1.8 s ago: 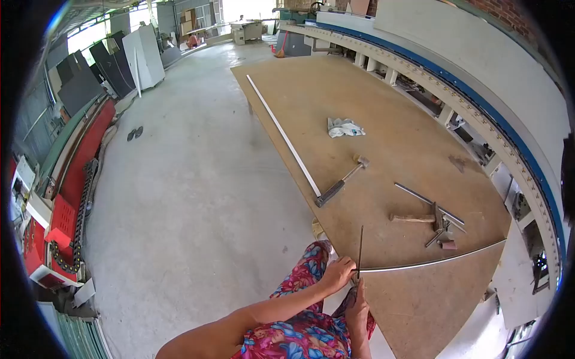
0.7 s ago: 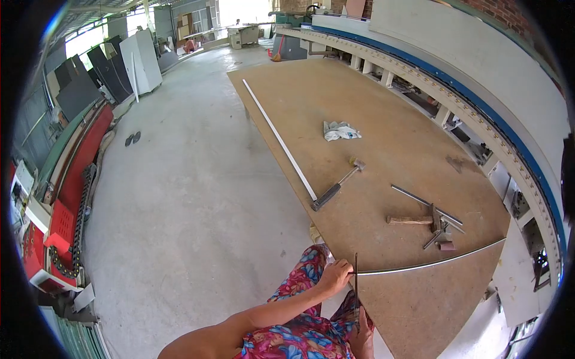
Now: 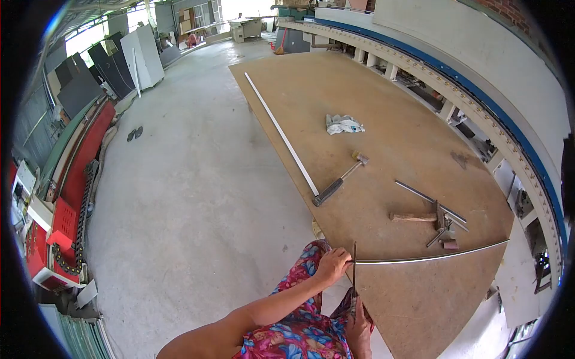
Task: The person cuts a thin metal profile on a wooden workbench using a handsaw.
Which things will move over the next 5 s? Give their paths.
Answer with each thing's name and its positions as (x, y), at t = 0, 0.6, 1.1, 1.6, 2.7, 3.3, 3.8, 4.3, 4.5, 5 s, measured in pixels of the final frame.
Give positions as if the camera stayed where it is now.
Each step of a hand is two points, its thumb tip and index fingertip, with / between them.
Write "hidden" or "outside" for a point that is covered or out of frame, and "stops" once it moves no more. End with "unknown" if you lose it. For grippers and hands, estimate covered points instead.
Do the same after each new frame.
small handsaw with wrapped handle: (354, 282) (355, 285) (356, 258) (355, 262) (355, 267) (354, 289) (355, 294) (355, 274) (356, 275) (375, 281)
right hand: (348, 321)/(359, 301) (352, 327)/(363, 306) (350, 291)/(361, 272) (349, 300)/(359, 281) (349, 301)/(359, 283) (349, 320)/(361, 302) (353, 327)/(363, 306) (351, 310)/(361, 291) (351, 308)/(361, 289) (365, 317)/(378, 299)

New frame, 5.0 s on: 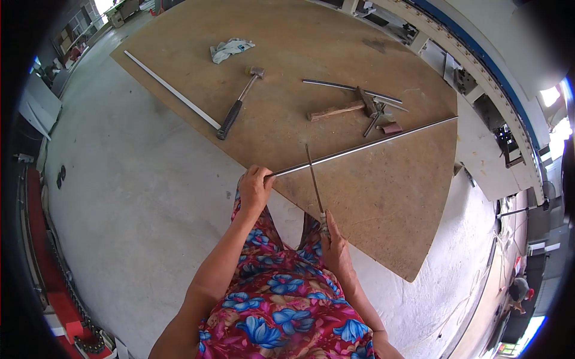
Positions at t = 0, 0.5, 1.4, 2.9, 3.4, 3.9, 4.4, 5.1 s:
long thin dark metal profile: (361, 147) (362, 146) (355, 142) (340, 145) (340, 145) (341, 146) (345, 145) (346, 145)
small handsaw with wrapped handle: (317, 193) (302, 194) (312, 186) (300, 182) (294, 168) (317, 203) (336, 164) (336, 162)
left hand: (273, 179)/(269, 175) (282, 179)/(278, 167) (262, 168)/(263, 162) (285, 162)/(285, 158) stops
right hand: (325, 236)/(330, 212) (313, 237)/(317, 214) (323, 225)/(326, 204) (312, 221)/(313, 199) (303, 204)/(306, 186) (326, 241)/(329, 222) (334, 204)/(341, 184) (335, 202)/(343, 184)

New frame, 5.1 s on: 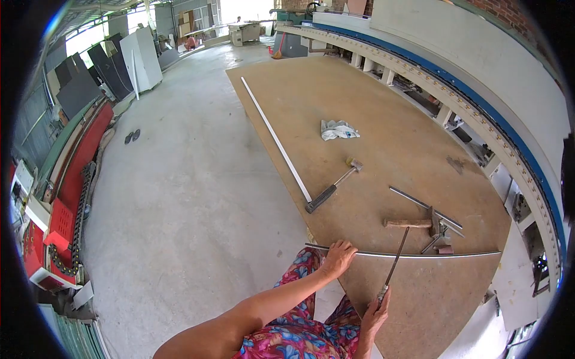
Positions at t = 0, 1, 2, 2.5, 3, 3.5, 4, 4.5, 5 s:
small handsaw with wrapped handle: (393, 268) (392, 269) (393, 269) (383, 272) (358, 275) (357, 277) stops
right hand: (377, 300)/(390, 287) (376, 302)/(388, 289) (375, 302)/(388, 288) (370, 305)/(383, 292) (351, 311)/(361, 294) (351, 313)/(361, 297) stops

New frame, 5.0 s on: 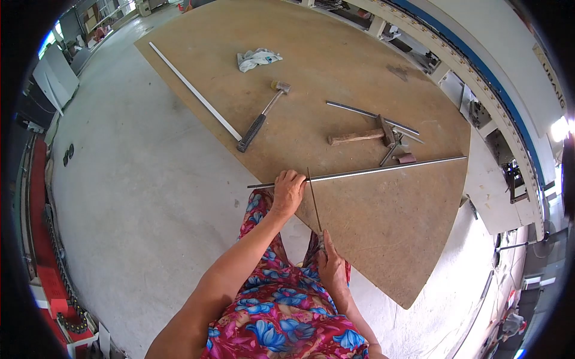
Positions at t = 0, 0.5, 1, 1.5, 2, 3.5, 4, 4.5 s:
long thin dark metal profile: (358, 172) (359, 173) (359, 171) (358, 172) (357, 172) (342, 173) stops
small handsaw with wrapped handle: (316, 212) (309, 176) (304, 202) (312, 188) (319, 220) (327, 206) (326, 206) (321, 177)
left hand: (304, 184)/(304, 178) (303, 183)/(303, 179) (303, 179)/(302, 176) (305, 183)/(304, 180) (305, 183)/(303, 180) (314, 180)/(316, 171) stops
right hand: (323, 253)/(327, 233) (313, 213)/(318, 192) (307, 240)/(311, 218) (319, 225)/(323, 202) (328, 260)/(334, 238) (333, 246)/(338, 228) (332, 248)/(338, 229) (326, 214)/(332, 193)

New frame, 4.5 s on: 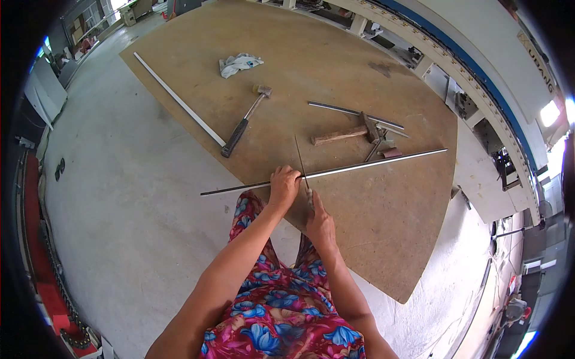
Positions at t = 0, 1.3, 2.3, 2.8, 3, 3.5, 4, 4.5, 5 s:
long thin dark metal profile: (327, 172) (324, 172) (326, 172) (332, 172) (325, 177) (299, 181) stops
small handsaw with wrapped handle: (305, 178) (321, 209) (304, 175) (316, 221) (333, 214) (316, 207) (307, 208) (304, 204) (298, 186)
left hand: (300, 180)/(299, 176) (300, 180)/(299, 176) (299, 179)/(298, 176) (299, 180)/(299, 176) (285, 185)/(284, 181) (264, 191)/(265, 179) (292, 183)/(292, 178) stops
right hand: (312, 214)/(317, 193) (328, 253)/(334, 233) (312, 209)/(315, 190) (327, 263)/(330, 242) (334, 262)/(342, 241) (325, 248)/(329, 229) (317, 245)/(319, 228) (313, 244)/(316, 224) (305, 224)/(309, 204)

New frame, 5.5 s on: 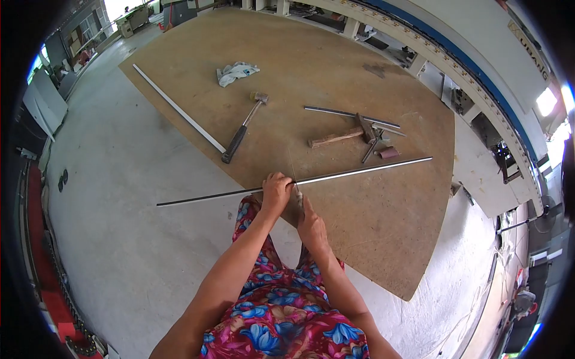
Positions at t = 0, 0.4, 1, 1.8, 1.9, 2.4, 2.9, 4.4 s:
long thin dark metal profile: (296, 183) (298, 185) (288, 192) (291, 192) (290, 192) (289, 192) (288, 192) (264, 191)
small handsaw with wrapped handle: (297, 187) (309, 221) (335, 204) (327, 207) (326, 207) (327, 190) (324, 195) (341, 215)
left hand: (292, 185)/(290, 183) (292, 186)/(291, 183) (273, 198)/(273, 190) (312, 188)/(312, 184) (312, 188)/(312, 184) (312, 188)/(313, 184) (312, 189)/(313, 185) (267, 195)/(267, 189)
right hand: (303, 217)/(307, 198) (322, 260)/(325, 241) (336, 243)/(343, 224) (335, 245)/(338, 225) (335, 246)/(337, 227) (332, 226)/(336, 208) (332, 233)/(335, 214) (345, 257)/(351, 240)

